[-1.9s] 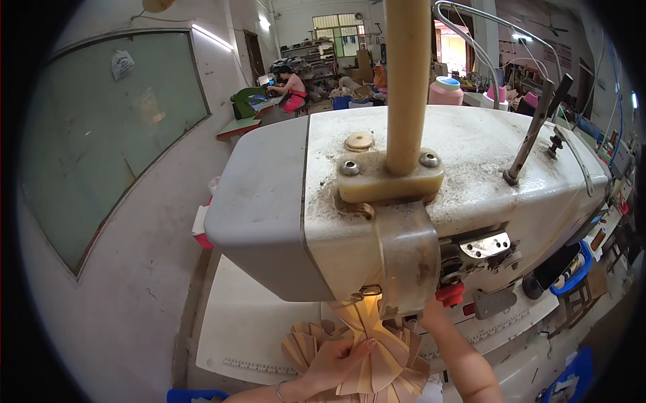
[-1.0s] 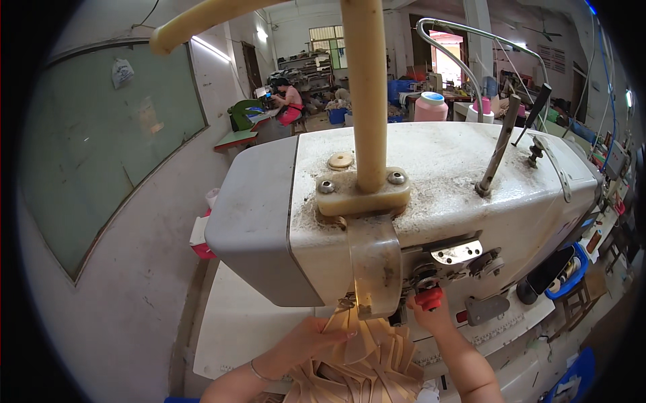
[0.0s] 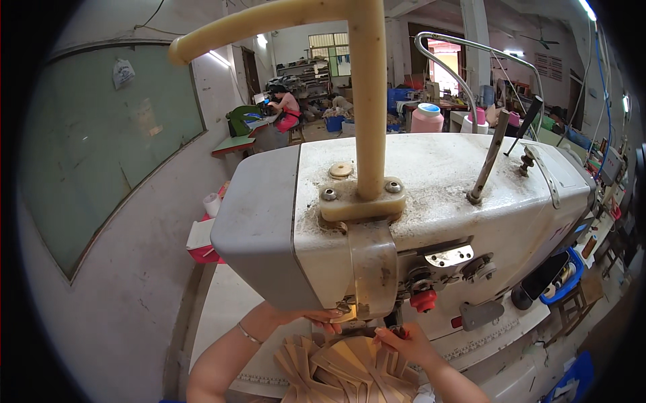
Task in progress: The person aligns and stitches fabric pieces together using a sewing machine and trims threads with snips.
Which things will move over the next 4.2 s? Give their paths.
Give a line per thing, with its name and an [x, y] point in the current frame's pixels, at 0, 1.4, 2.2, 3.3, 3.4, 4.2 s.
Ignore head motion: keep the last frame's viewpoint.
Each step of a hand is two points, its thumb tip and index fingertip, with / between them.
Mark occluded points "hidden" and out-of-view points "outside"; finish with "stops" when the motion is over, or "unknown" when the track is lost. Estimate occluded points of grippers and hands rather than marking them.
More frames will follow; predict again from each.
tan bow-shaped fabric piece: [343, 315] [331, 320] [351, 360] [352, 340] [353, 337] [354, 327]
left hand: [337, 310]/[340, 312] [309, 305]/[311, 313] [353, 369]/[353, 367] [353, 350]/[346, 353] [352, 347]/[346, 352] [343, 331]/[347, 338]
right hand: [381, 332]/[377, 344] [403, 294]/[401, 305] [378, 322]/[384, 335] [400, 295]/[399, 295] [400, 295]/[399, 296] [386, 327]/[383, 339]

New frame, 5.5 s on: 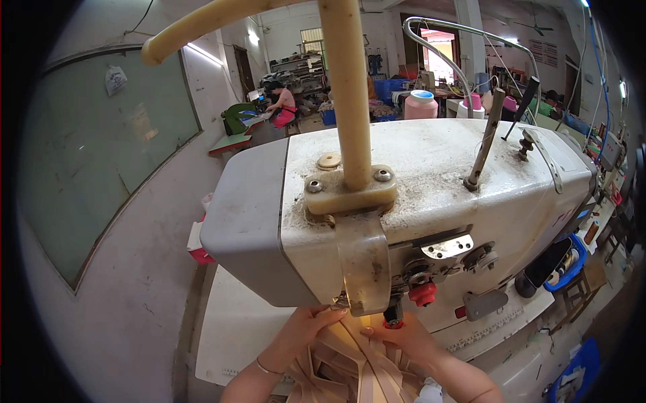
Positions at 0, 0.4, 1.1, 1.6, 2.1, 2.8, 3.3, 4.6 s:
tan bow-shaped fabric piece: [365, 353] [361, 350] [351, 338] [354, 339] [360, 341] [354, 334] [351, 326] [337, 312]
left hand: [342, 311]/[346, 313] [337, 309]/[338, 298] [326, 253]/[328, 253] [295, 278]/[298, 277] [362, 335]/[354, 355] [356, 344]/[349, 346] [348, 330]/[348, 326] [331, 296]/[335, 293]
right hand: [366, 331]/[379, 340] [364, 329]/[383, 336] [384, 284]/[387, 284] [392, 287]/[394, 288] [390, 305]/[390, 316] [401, 289]/[399, 278] [399, 291]/[400, 288] [402, 288]/[402, 281]

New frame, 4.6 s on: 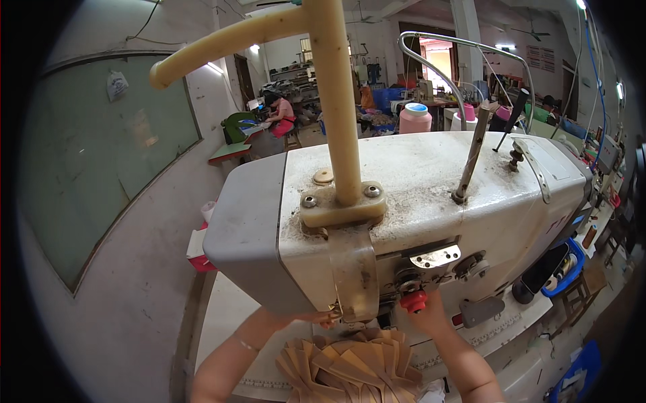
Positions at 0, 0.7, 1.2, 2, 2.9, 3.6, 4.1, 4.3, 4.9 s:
tan bow-shaped fabric piece: [333, 319] [332, 324] [340, 352] [357, 349] [351, 338] [354, 328] hidden hidden hidden
red thread snips: hidden hidden hidden [401, 324] hidden [408, 323] [397, 342] [397, 344] [396, 330]
left hand: [328, 304]/[332, 301] [325, 317]/[330, 320] [335, 351]/[337, 353] [361, 348]/[352, 365] [348, 329]/[349, 330] [336, 322]/[339, 329] [326, 304]/[330, 312] [361, 360]/[353, 347] [340, 327]/[343, 329]
right hand: [397, 296]/[397, 289] [397, 308]/[402, 282] [392, 305]/[395, 304] [396, 304]/[390, 317] [396, 296]/[395, 290] [389, 327]/[395, 327] [384, 354]/[388, 337] [386, 352]/[386, 338] [371, 342]/[385, 344]

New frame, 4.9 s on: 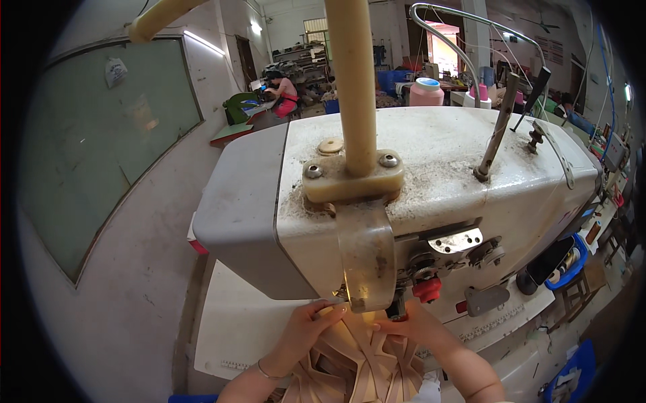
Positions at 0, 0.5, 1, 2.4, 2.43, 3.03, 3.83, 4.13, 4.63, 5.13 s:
tan bow-shaped fabric piece: [363, 351] [360, 347] [352, 331] [355, 324] [355, 324] [350, 317] [348, 304] [355, 302] [339, 312] [334, 308]
left hand: [343, 311]/[346, 313] [331, 297]/[331, 287] [315, 257]/[329, 255] [355, 321]/[353, 326] [356, 325]/[354, 330] [352, 319]/[353, 317] [339, 296]/[344, 287] [326, 270]/[341, 260] [342, 305]/[346, 308] [307, 294]/[311, 293]
right hand: [374, 328]/[388, 331] [375, 311]/[380, 322] [388, 270]/[395, 274] [396, 284]/[396, 288] [396, 283]/[396, 284] [399, 285]/[399, 273] [400, 281]/[400, 280] [399, 282]/[399, 280] [403, 285]/[404, 272] [403, 279]/[401, 273]

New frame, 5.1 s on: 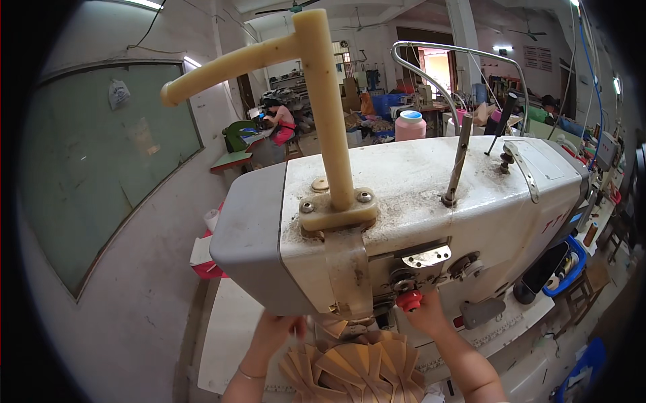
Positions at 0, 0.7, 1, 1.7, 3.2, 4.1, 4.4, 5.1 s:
tan bow-shaped fabric piece: [333, 326] [357, 361] [359, 355] [355, 345] hidden hidden hidden hidden
tan bow-shaped fabric piece: hidden hidden hidden hidden hidden [369, 368] [361, 363] [359, 355]
red thread snips: hidden [404, 314] [404, 324] hidden [393, 341] [396, 336] [392, 332] [387, 329]
left hand: [307, 314]/[311, 314] [357, 373]/[364, 364] [360, 358]/[360, 364] [355, 352]/[351, 358] [333, 308]/[340, 309] [347, 338]/[347, 341] [338, 325]/[342, 325] [326, 311]/[330, 305]
right hand: [397, 296]/[394, 291] [389, 313]/[389, 315] [384, 324]/[383, 327] [396, 296]/[396, 294] [378, 344]/[384, 341] [375, 347]/[379, 349] [367, 339]/[380, 346] [370, 332]/[384, 340]

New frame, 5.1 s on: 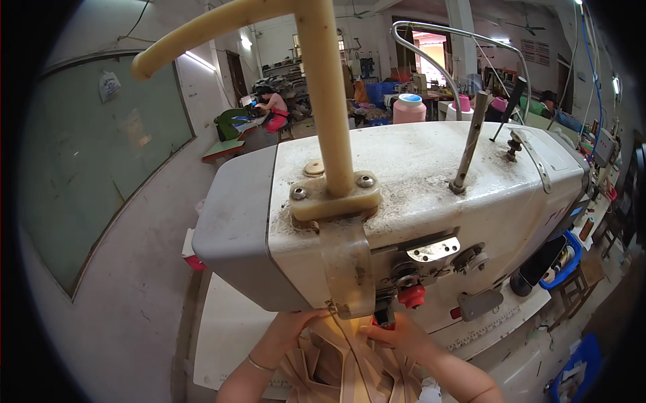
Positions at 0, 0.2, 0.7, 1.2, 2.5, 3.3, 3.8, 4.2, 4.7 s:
tan bow-shaped fabric piece: [355, 351] [354, 345] [345, 340] [345, 341] [347, 335] [339, 327] [328, 311] [326, 318] [328, 321]
red thread snips: [384, 323] [398, 303] hidden hidden hidden [381, 328] [383, 320] hidden hidden
left hand: [320, 305]/[324, 298] [312, 289]/[319, 283] [311, 256]/[320, 255] [300, 305]/[301, 303] [346, 333]/[346, 334] [338, 336]/[342, 331] [330, 290]/[334, 291] [331, 321]/[336, 323] [333, 314]/[342, 320]
right hand: [366, 327]/[381, 335] [389, 307]/[385, 314] [378, 283]/[377, 279] [383, 293]/[381, 297] [390, 296]/[390, 285] [360, 337]/[369, 344] [368, 325]/[368, 328] [390, 298]/[395, 285] [395, 289]/[396, 299]

